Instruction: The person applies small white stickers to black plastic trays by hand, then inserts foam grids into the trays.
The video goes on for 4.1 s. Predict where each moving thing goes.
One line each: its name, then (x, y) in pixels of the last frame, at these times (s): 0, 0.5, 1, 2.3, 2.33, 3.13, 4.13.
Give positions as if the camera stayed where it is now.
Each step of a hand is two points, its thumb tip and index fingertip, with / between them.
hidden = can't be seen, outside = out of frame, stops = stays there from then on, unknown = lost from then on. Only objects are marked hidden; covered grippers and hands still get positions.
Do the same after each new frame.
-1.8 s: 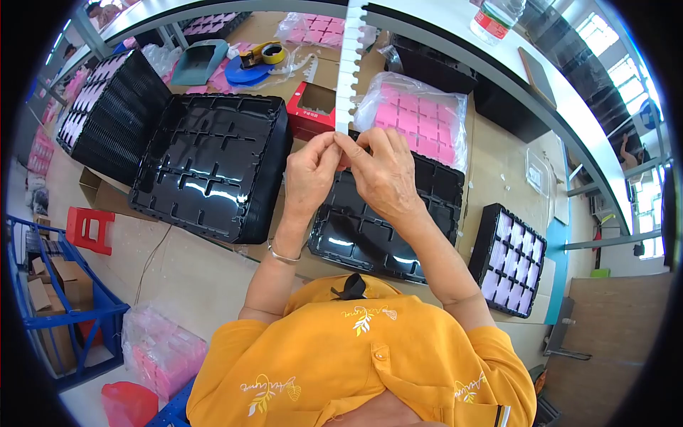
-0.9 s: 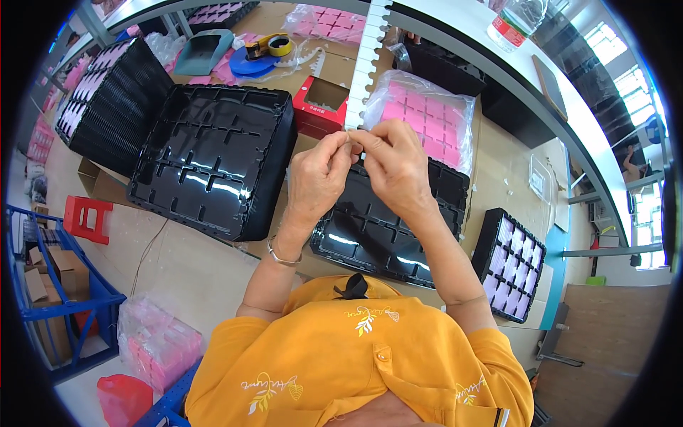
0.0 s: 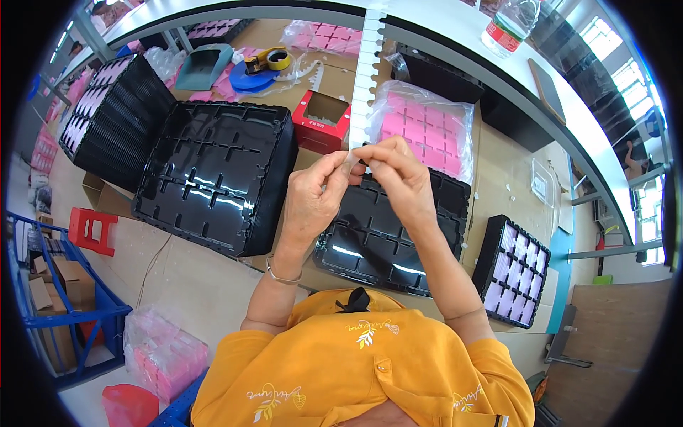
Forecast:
long white sticker strip: (366, 77) (358, 82) (371, 83) (359, 101) (362, 103) (371, 84) (339, 146)
small white sticker: hidden hidden hidden hidden hidden (360, 144) (343, 243)
left hand: (351, 165)/(355, 155) (351, 163)/(354, 153) (345, 166)/(352, 158) (343, 142)/(348, 134) (347, 139)/(353, 132) (355, 138)/(357, 139) (345, 121)/(352, 126)
right hand: (370, 169)/(359, 154) (370, 179)/(357, 156) (390, 156)/(376, 145) (461, 210)/(456, 197) (460, 206)/(456, 192) (360, 129)/(365, 135) (347, 243)/(361, 237)

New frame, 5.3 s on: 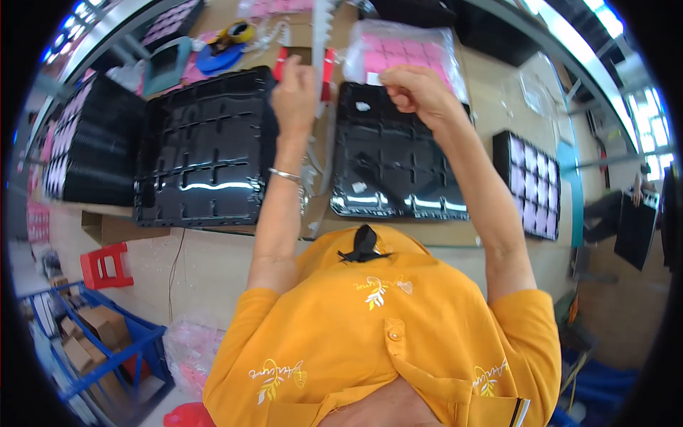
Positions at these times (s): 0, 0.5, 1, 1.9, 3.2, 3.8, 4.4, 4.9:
small white sticker: (374, 79) (460, 192) (464, 192) hidden hidden hidden (495, 187) (495, 187)
left hand: (309, 68)/(300, 61) (311, 136)/(306, 122) (307, 158)/(304, 145) (449, 203)/(448, 200) (447, 196)/(442, 195) (441, 194)/(437, 194) (437, 197)/(435, 195) (439, 207)/(440, 196)
right hand: (385, 77)/(386, 86) (454, 191)/(460, 192) (463, 207)/(455, 191) (489, 188)/(485, 179) (481, 190)/(476, 184) stops

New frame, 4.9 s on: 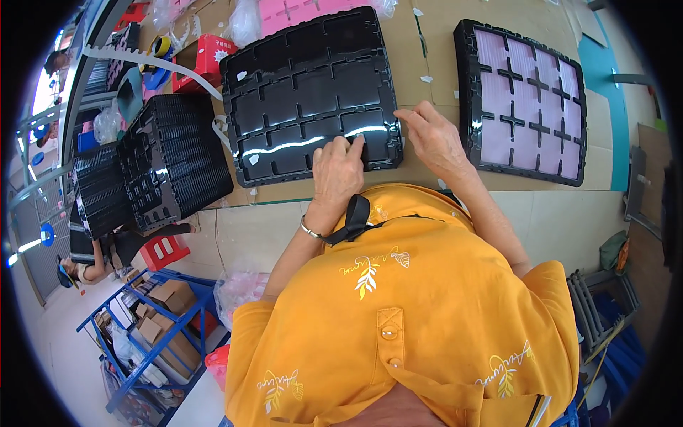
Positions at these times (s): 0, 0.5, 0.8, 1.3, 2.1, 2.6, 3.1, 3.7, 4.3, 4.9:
small white sticker: (351, 139) (351, 139) (351, 139) (351, 139) (351, 139) (368, 134) (293, 139) hidden hidden hidden
left hand: (355, 155)/(356, 140) (368, 156)/(369, 145) (370, 140)/(365, 145) (356, 141)/(353, 139) (368, 150)/(367, 148) (358, 139)/(355, 140) (295, 137)/(294, 140) (250, 72)/(246, 75) (249, 77)/(250, 80) (247, 75)/(245, 81)
right hand: (413, 124)/(402, 113) (418, 123)/(407, 112) (421, 123)/(412, 114) (423, 123)/(413, 114) (422, 124)/(413, 116) (425, 125)/(417, 116) (423, 122)/(414, 113) (416, 113)/(409, 106) (420, 107)/(414, 100) (420, 107)/(414, 99)

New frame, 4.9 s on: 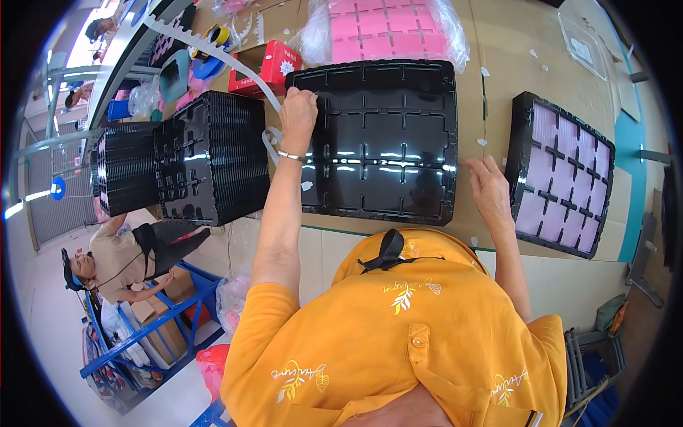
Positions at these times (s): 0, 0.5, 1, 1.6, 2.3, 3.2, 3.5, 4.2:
small white sticker: hidden (309, 94) (311, 100) (314, 106) (300, 108) hidden hidden hidden
left hand: (312, 95)/(308, 100) (305, 97)/(303, 100) (311, 92)/(308, 96) (292, 101)/(289, 100) (295, 102)/(298, 109) (308, 180)/(308, 180) (305, 182)/(306, 182) (305, 191)/(308, 181)

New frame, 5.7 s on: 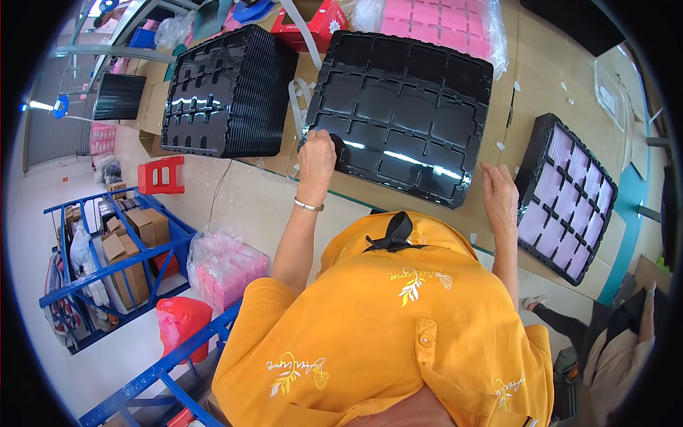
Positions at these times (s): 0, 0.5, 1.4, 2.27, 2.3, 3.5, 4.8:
left hand: (326, 137)/(324, 138) (321, 137)/(320, 138) (323, 148)/(329, 140) (325, 134)/(323, 136) (325, 133)/(323, 136) (319, 135)/(317, 138) (301, 138)/(305, 133)
right hand: (488, 174)/(485, 167) (487, 174)/(485, 167) (487, 176)/(484, 167) (488, 176)/(485, 169) (488, 176)/(486, 169) (490, 189)/(489, 182) (353, 155)/(341, 137)

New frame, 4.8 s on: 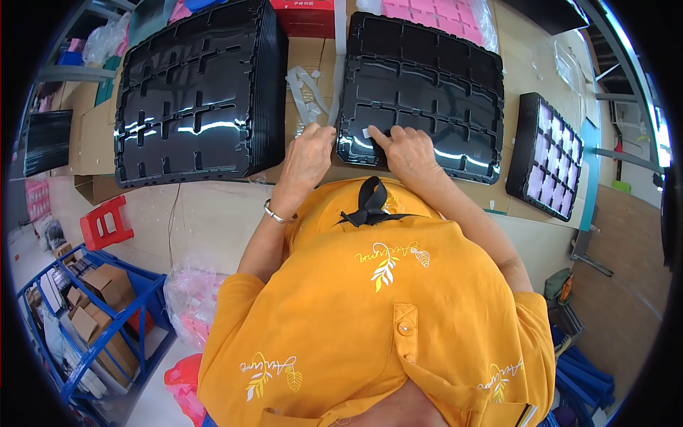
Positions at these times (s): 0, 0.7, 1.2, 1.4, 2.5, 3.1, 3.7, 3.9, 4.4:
small white sticker: (367, 132) (370, 132) hidden hidden (304, 61) hidden hidden hidden hidden
left hand: (330, 136)/(331, 129) (363, 133)/(357, 135) (372, 134)/(363, 130) (365, 130)/(359, 133) (303, 45)/(308, 45) outside (379, 15)/(378, 9) (377, 34)/(370, 29) (379, 37)/(375, 31)
right hand: (391, 148)/(373, 130) (389, 136)/(377, 134) (402, 128)/(391, 124) (413, 124)/(401, 120) (466, 112)/(454, 102) (505, 72)/(504, 68) (481, 36)/(478, 34) (487, 44)/(485, 42) (486, 48)/(484, 45)

